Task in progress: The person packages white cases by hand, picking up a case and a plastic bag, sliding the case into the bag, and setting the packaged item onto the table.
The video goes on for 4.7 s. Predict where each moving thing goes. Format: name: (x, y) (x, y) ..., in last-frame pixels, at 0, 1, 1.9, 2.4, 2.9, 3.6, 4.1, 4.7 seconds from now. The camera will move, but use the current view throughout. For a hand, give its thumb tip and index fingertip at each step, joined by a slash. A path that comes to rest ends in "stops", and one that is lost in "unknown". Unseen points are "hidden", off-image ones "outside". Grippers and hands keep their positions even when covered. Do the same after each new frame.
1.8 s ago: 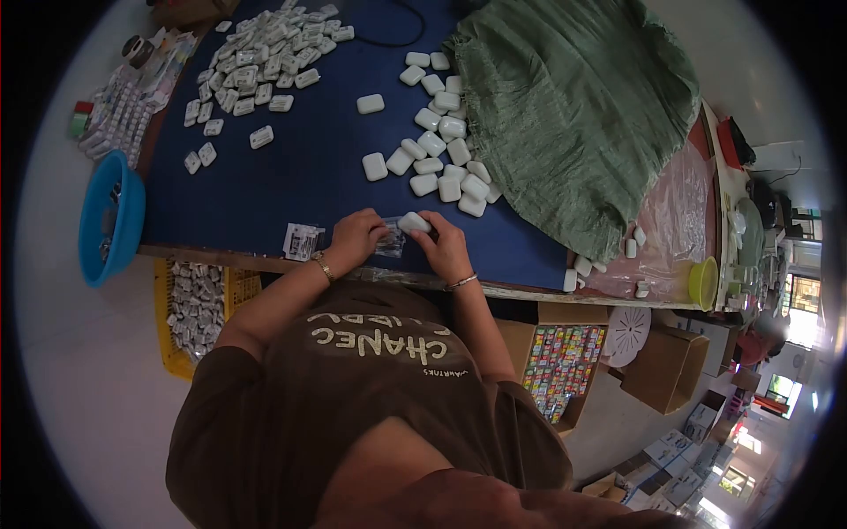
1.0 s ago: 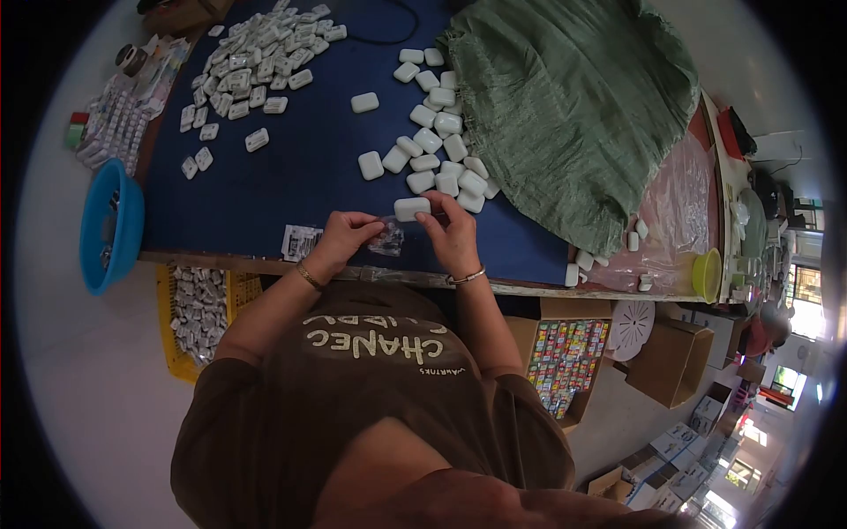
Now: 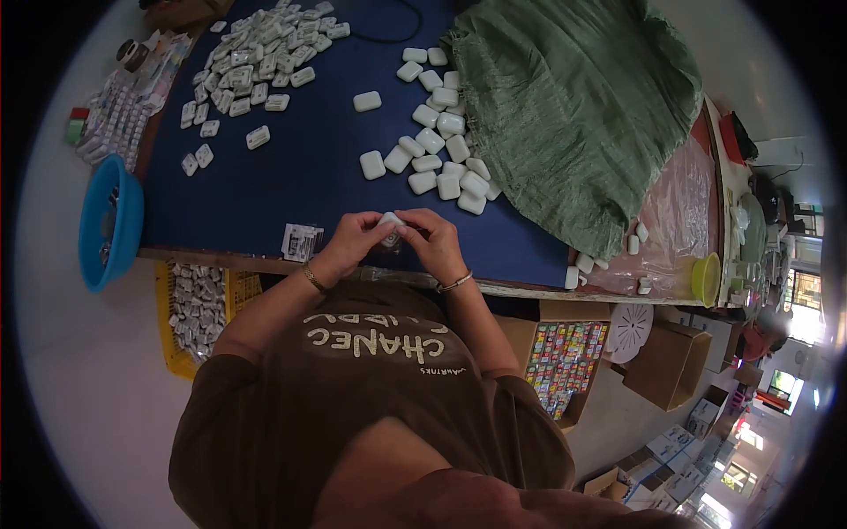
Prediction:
white case: (390, 222) (279, 116) stops
white case: (449, 186) (445, 186) (406, 201) (403, 213) (394, 219) (297, 146) (280, 134) (280, 134)
white case: (422, 183) (422, 183) (422, 183) (422, 183) (422, 183) (422, 183) (413, 184) (397, 225)
clear plastic bag: hidden (390, 230) (386, 220) (396, 218) (392, 221) (298, 146) hidden hidden
clear plastic bag: hidden hidden hidden hidden hidden (387, 231) (392, 231) (390, 212)
left hand: (392, 224)/(397, 224) (382, 239)/(378, 237) (380, 221)/(381, 217) (387, 225)/(389, 215) (391, 223)/(397, 226) (357, 197)/(352, 182) (387, 247)/(380, 241) (372, 210)/(379, 212)
right hand: (400, 228)/(398, 214) (441, 194)/(454, 170) (420, 204)/(425, 189) (414, 216)/(418, 203) (406, 215)/(407, 205) (420, 209)/(419, 204) (414, 186)/(430, 169) (400, 237)/(402, 214)

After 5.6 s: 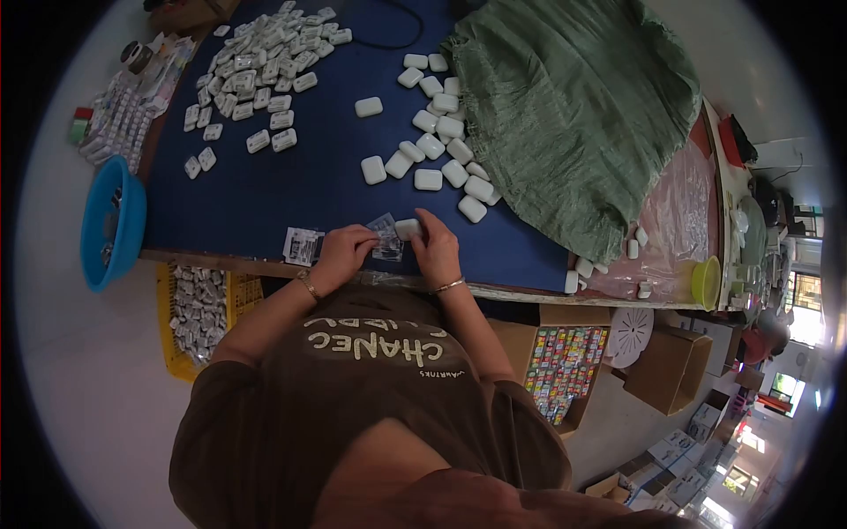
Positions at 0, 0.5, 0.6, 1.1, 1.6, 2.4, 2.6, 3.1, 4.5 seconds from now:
white case: (409, 229) (395, 227) (396, 228) (389, 231) (378, 240) (265, 151) stops
white case: (427, 180) (427, 180) (427, 180) (427, 180) (427, 180) (423, 181) (405, 201) (391, 220) (393, 220)
clear plastic bag: hidden hidden hidden hidden hidden (387, 242) (378, 224) (376, 218) (389, 223)
left hand: (376, 244)/(377, 237) (374, 235)/(374, 230) (375, 237)/(375, 231) (390, 234)/(392, 234) (382, 230)/(384, 231) (381, 230)/(377, 228) (367, 215)/(373, 222) (365, 208)/(373, 212) (385, 229)/(385, 218)
right hand: (412, 230)/(416, 212) (406, 229)/(405, 208) (403, 232)/(404, 212) (403, 227)/(403, 218) (391, 237)/(387, 226) (430, 185)/(428, 166) (403, 221)/(402, 196) (399, 225)/(402, 203) (402, 223)/(407, 207)

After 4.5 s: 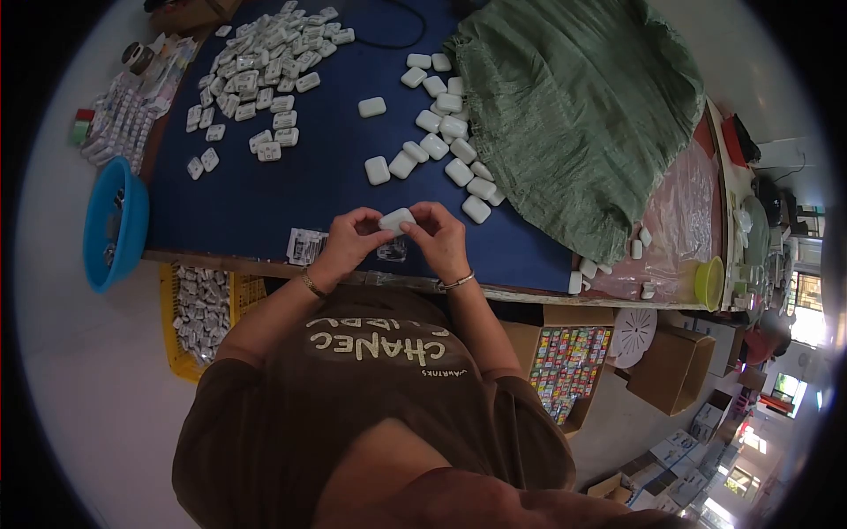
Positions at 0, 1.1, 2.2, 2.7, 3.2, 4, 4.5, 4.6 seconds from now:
white case: (397, 221) (293, 158) stops
white case: (476, 209) (476, 209) (400, 236) (405, 218) (401, 222) (385, 233) (287, 151) (287, 151)
clear plastic bag: hidden (395, 247) (395, 224) (392, 228) (397, 225) (385, 236) hidden hidden
left hand: (389, 230)/(389, 219) (393, 255)/(385, 249) (379, 221)/(388, 225) (383, 231)/(385, 229) (389, 231)/(390, 222) (386, 229)/(392, 229) (390, 246)/(386, 233) (392, 258)/(387, 247)
right hand: (406, 224)/(411, 208) (444, 213)/(451, 204) (412, 236)/(414, 220) (417, 220)/(416, 203) (412, 224)/(417, 210) (396, 233)/(393, 222) (416, 219)/(414, 212) (442, 207)/(444, 199)

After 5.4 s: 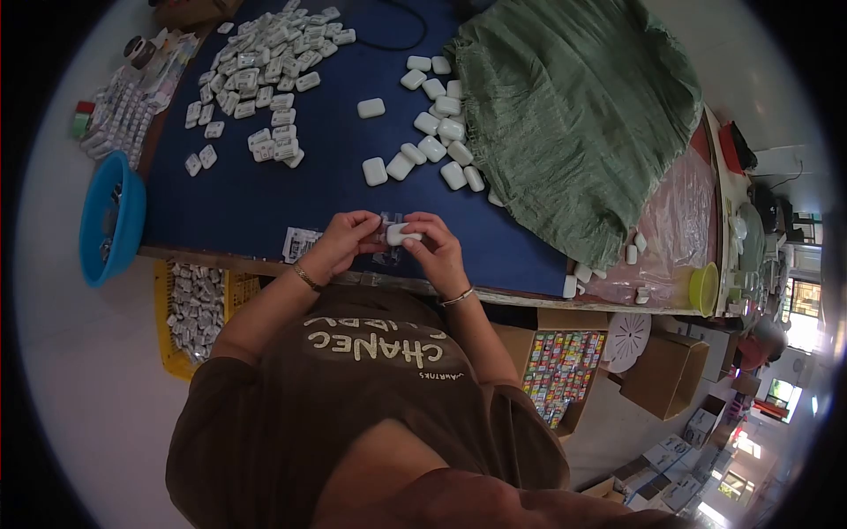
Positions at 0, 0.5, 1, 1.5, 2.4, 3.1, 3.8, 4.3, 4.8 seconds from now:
white case: (402, 234) (410, 224) (410, 223) (409, 213) (387, 227) (305, 169) stops
white case: (454, 176) (454, 176) (454, 176) (454, 176) (454, 176) (451, 174) (394, 230) (411, 205) (400, 216)
clear plastic bag: (386, 257) (386, 257) (386, 257) (386, 257) (386, 257) (388, 255) (377, 225) (381, 225) (384, 229)
left hand: (376, 217)/(383, 223) (387, 236)/(394, 218) (382, 221)/(388, 220) (377, 224)/(383, 221) (386, 226)/(394, 225) (387, 256)/(386, 246) (371, 212)/(381, 220) (372, 219)/(376, 218) (376, 223)/(379, 220)
right hand: (404, 244)/(404, 226) (403, 235)/(415, 213) (410, 229)/(419, 212) (414, 219)/(418, 196) (397, 230)/(395, 216) (452, 185)/(461, 167) (401, 235)/(400, 226) (422, 212)/(424, 192) (412, 216)/(413, 201)

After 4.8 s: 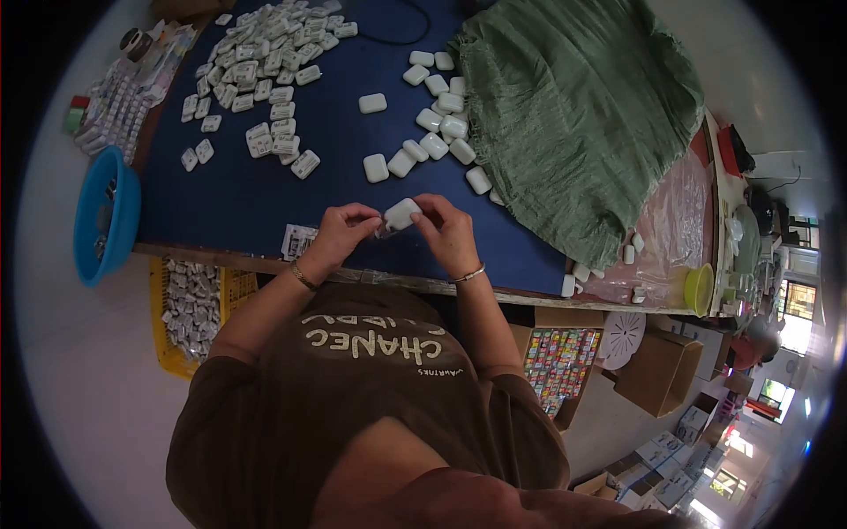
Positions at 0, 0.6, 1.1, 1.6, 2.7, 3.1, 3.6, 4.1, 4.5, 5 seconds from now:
white case: (402, 214) (394, 220) (391, 226) (389, 229) (256, 136) (261, 129) stops
clear plastic bag: (386, 227) (390, 224) (389, 227) (387, 231) (248, 136) hidden hidden hidden hidden hidden
left hand: (378, 221)/(381, 218) (386, 230)/(387, 219) (387, 231)/(389, 227) (390, 240)/(392, 235) (262, 171)/(251, 154) (312, 260)/(283, 226) (308, 253)/(284, 225) (288, 243)/(276, 231) (289, 242)/(283, 237) (288, 245)/(283, 239)
right hand: (415, 215)/(416, 200) (407, 220)/(409, 210) (403, 224)/(405, 215) (400, 228)/(403, 219) (470, 391)/(424, 374) (453, 485)/(466, 447) (418, 501)/(430, 459) (321, 241)/(321, 237) (310, 246)/(315, 246) (301, 248)/(308, 249)

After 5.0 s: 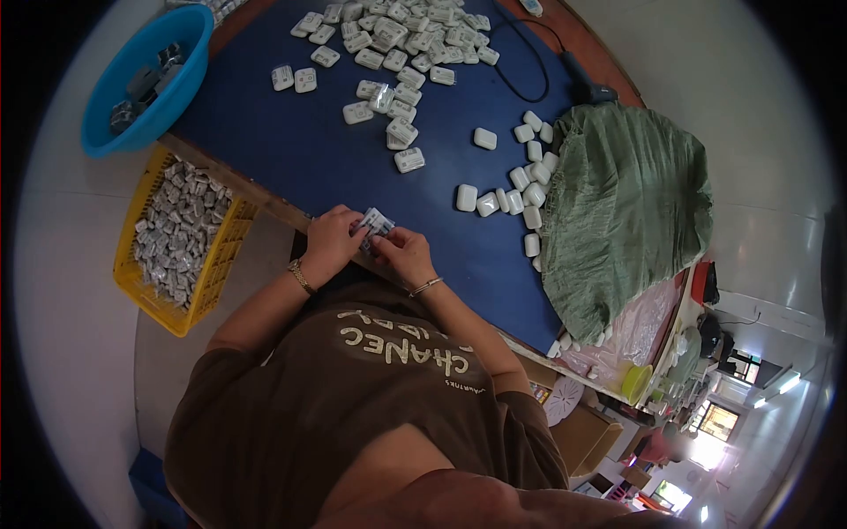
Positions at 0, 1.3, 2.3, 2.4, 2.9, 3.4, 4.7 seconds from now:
small bunch of clear plastic bags: hidden (411, 214) (431, 244) (433, 246) (473, 239) (482, 241) (451, 245)
left hand: (363, 228)/(359, 220) (407, 196)/(403, 213) (434, 210)/(437, 230) (435, 208)/(434, 228) (475, 238)/(471, 235) (482, 242)/(482, 240) (459, 233)/(457, 228)
right hand: (375, 237)/(377, 241) (415, 217)/(418, 226) (448, 228)/(439, 241) (447, 227)/(440, 240) (482, 227)/(472, 239) (536, 185)/(542, 179) (465, 240)/(466, 239)

